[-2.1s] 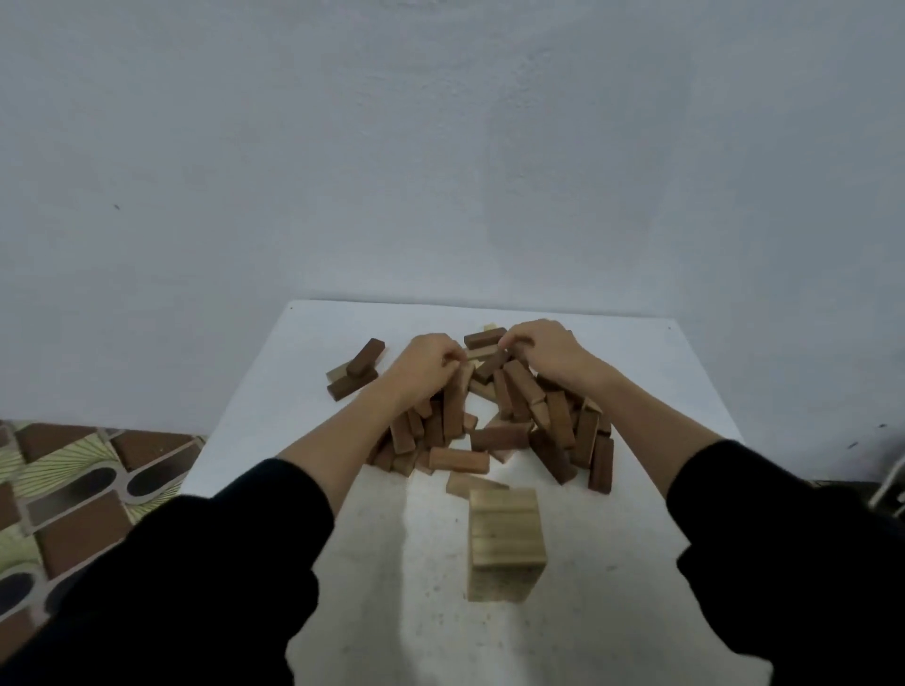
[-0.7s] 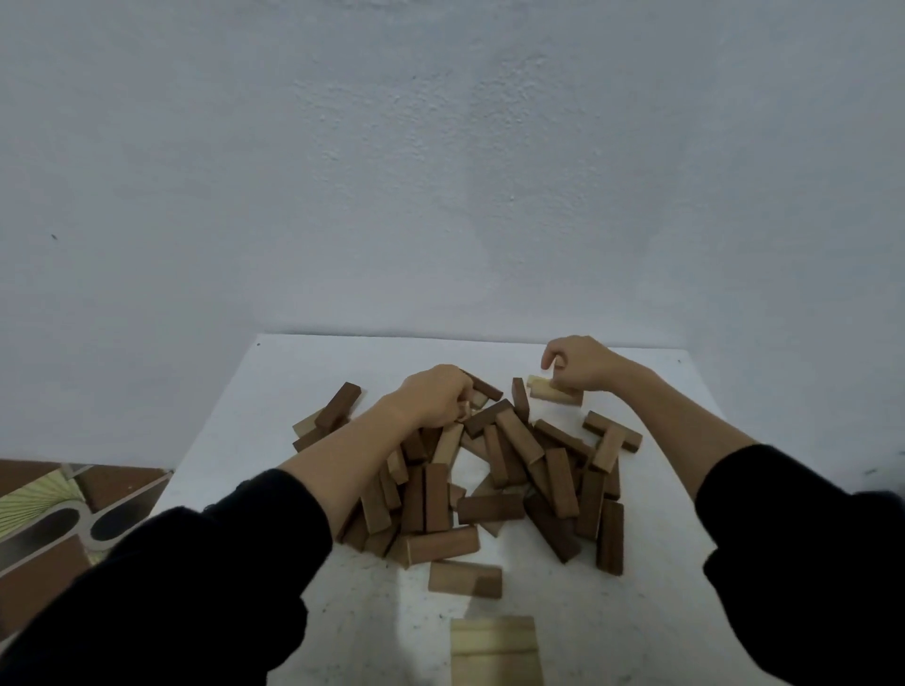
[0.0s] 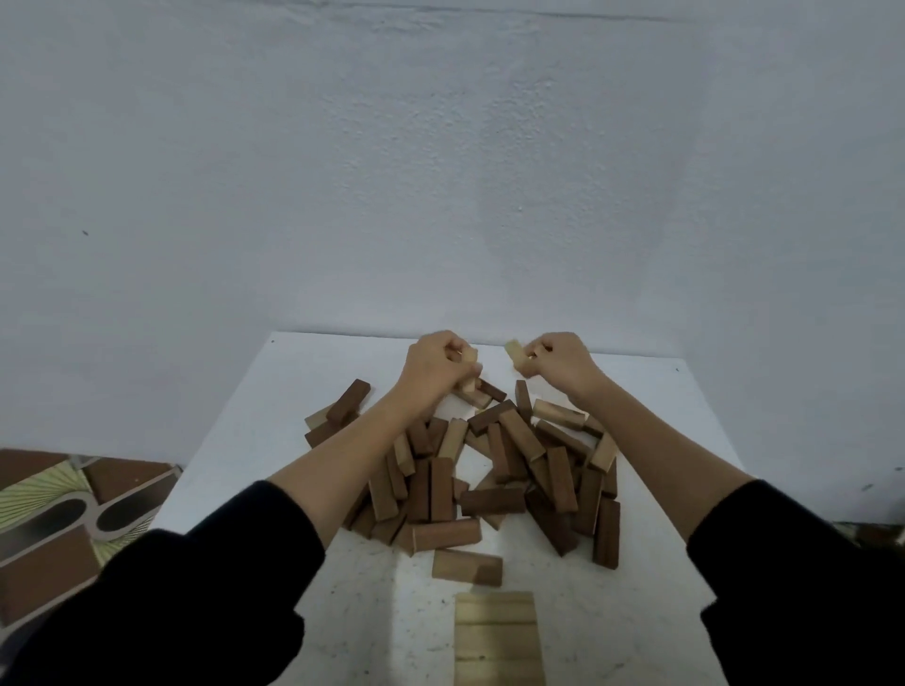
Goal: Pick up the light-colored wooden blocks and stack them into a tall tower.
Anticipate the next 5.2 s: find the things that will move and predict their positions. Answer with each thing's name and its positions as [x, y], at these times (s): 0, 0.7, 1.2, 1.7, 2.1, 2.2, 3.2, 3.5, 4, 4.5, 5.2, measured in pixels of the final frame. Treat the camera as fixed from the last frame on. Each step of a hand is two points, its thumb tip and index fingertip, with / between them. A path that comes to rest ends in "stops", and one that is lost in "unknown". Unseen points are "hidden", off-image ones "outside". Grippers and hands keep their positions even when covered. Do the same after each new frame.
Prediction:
set of three light wooden blocks: [471, 368] [356, 456] [292, 615] [320, 607] [313, 615] [314, 614] [310, 618] [286, 603] [389, 588] [501, 635] [503, 635]
left hand: [475, 366]/[468, 358] [361, 449]/[357, 410] [289, 615]/[298, 584] [316, 596]/[312, 560] [312, 647]/[296, 546] [307, 656]/[301, 546] [304, 661]/[303, 558] [286, 648]/[269, 538] [387, 636]/[361, 467] outside/[490, 519] outside/[485, 519]
right hand: [521, 366]/[525, 367] [401, 405]/[394, 398] [300, 600]/[299, 585] [347, 603]/[345, 582] [342, 617]/[335, 557] [333, 640]/[329, 556] [311, 647]/[320, 551] [297, 620]/[294, 529] [386, 645]/[388, 486] [505, 674]/[502, 544] outside/[504, 537]

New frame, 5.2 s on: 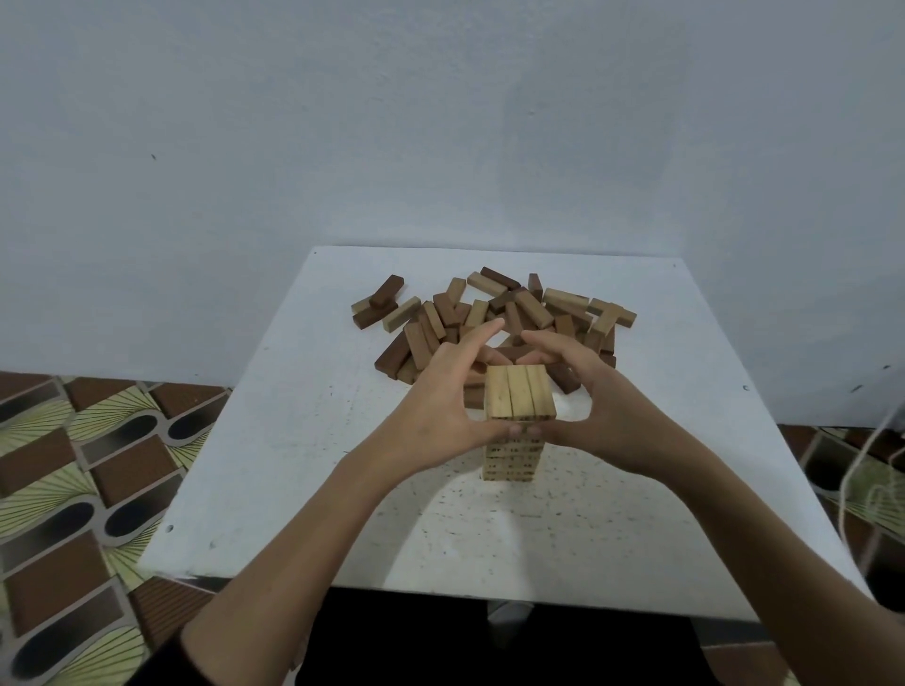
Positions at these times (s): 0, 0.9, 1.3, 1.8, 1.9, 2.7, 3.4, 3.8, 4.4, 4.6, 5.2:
left hand: [521, 426]/[504, 317] [525, 431]/[499, 318] [470, 354]/[493, 349] unknown
right hand: [515, 428]/[519, 333] [519, 438]/[524, 330] [575, 354]/[535, 341] unknown

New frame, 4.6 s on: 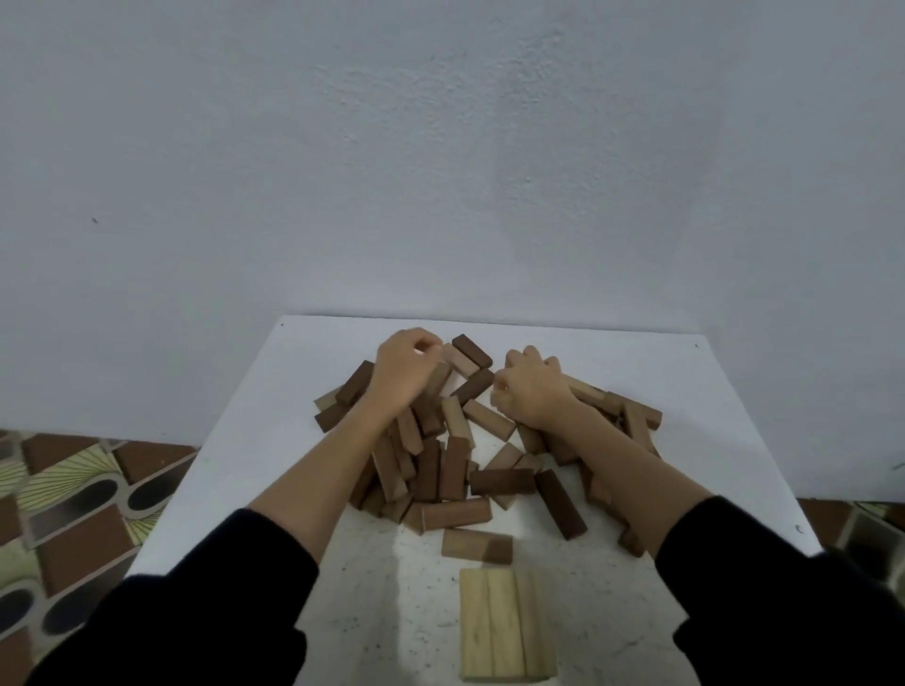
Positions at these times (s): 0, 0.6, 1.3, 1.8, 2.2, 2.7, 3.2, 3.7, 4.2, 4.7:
left hand: [431, 343]/[442, 345] [369, 446]/[382, 423] [451, 433]/[467, 429] [525, 439]/[522, 417] [546, 404]/[558, 396] [555, 417]/[559, 402] [567, 418]/[563, 403] [569, 431]/[563, 401] [563, 404]/[554, 389] [533, 355]/[527, 316]
right hand: [497, 389]/[498, 383] [474, 421]/[440, 412] [574, 384]/[572, 380] [609, 412]/[590, 389] [629, 379]/[612, 376] [624, 409]/[639, 385] [625, 438]/[610, 415] [630, 442]/[619, 426] [647, 417]/[650, 412] [565, 350]/[561, 333]

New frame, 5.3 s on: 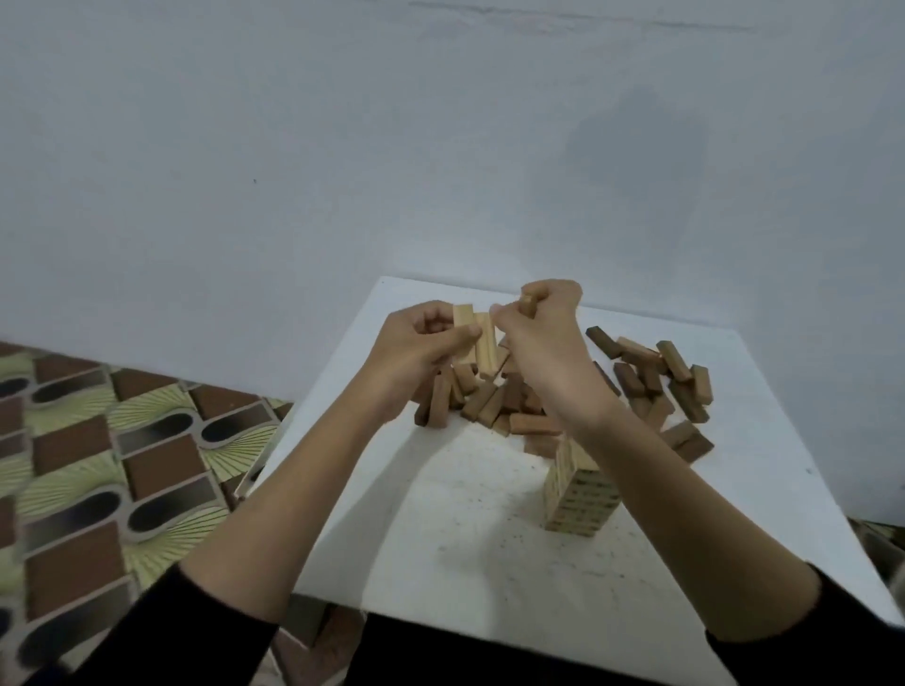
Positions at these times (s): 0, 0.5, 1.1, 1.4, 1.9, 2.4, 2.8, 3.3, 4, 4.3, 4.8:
set of three light wooden blocks: [478, 337] [433, 467] [436, 474] [438, 474] [422, 447] [423, 450] [424, 450] [424, 451] [406, 424] [459, 384] [612, 432]
left hand: [474, 331]/[471, 333] [437, 456]/[425, 441] [408, 472]/[427, 438] [420, 483]/[432, 437] [427, 469]/[419, 410] [428, 469]/[415, 405] [433, 468]/[415, 404] [434, 467]/[415, 403] [410, 448]/[394, 372] [462, 416]/[447, 320] [615, 467]/[595, 356]
right hand: [496, 303]/[517, 287] [432, 452]/[451, 455] [463, 456]/[463, 454] [469, 459]/[459, 460] [458, 459]/[448, 428] [435, 467]/[450, 433] [434, 466]/[448, 429] [436, 467]/[448, 430] [435, 442]/[428, 399] [471, 402]/[459, 337] [622, 463]/[613, 375]

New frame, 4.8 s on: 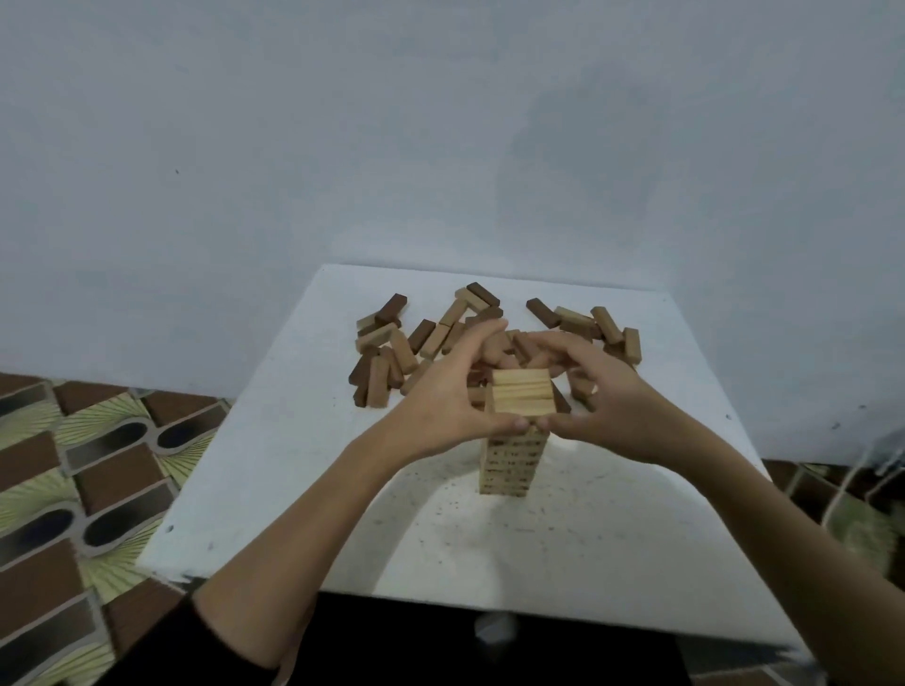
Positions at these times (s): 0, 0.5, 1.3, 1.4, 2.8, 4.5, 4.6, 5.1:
left hand: [528, 425]/[509, 321] [526, 432]/[504, 331] [522, 436]/[505, 343] [525, 436]/[505, 343] [494, 407]/[492, 363] [480, 355]/[480, 345] unknown
right hand: [536, 421]/[526, 339] [530, 427]/[523, 340] [523, 434]/[522, 343] [523, 435]/[523, 347] [557, 393]/[519, 365] [545, 368]/[522, 356] unknown

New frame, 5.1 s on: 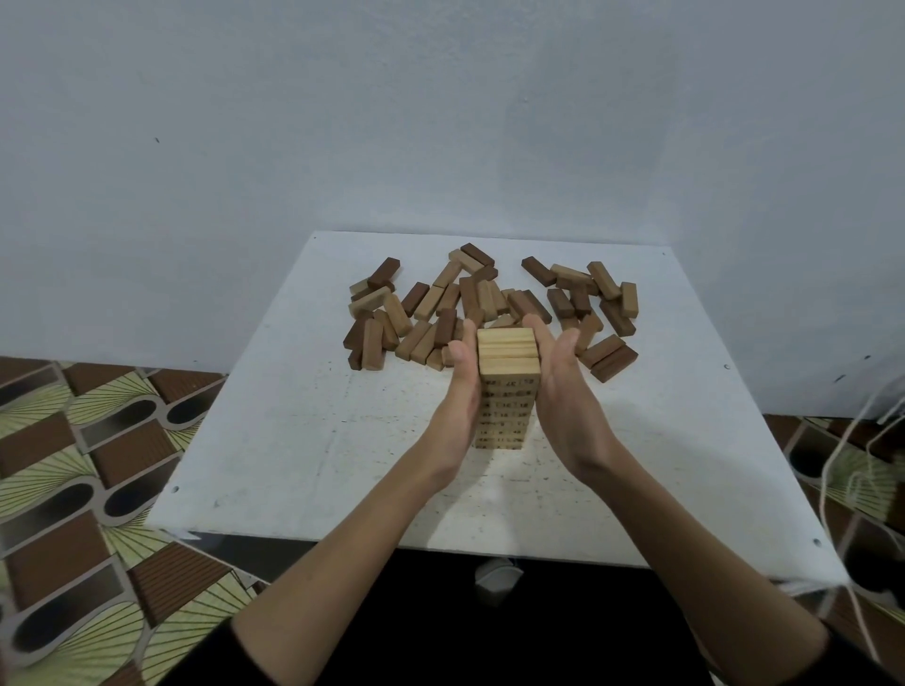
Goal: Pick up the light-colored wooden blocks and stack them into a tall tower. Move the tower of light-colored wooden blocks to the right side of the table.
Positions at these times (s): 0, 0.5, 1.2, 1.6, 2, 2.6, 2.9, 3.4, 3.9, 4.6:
tower of light wooden blocks: [506, 390] [506, 390] [506, 388] [506, 385] [506, 385] [589, 397] [682, 385] [738, 342] [715, 300] [707, 295]
set of three light wooden blocks: [508, 351] [508, 351] [508, 352] [507, 352] [508, 352] [590, 362] [688, 353] [752, 310] [731, 267] [731, 254]

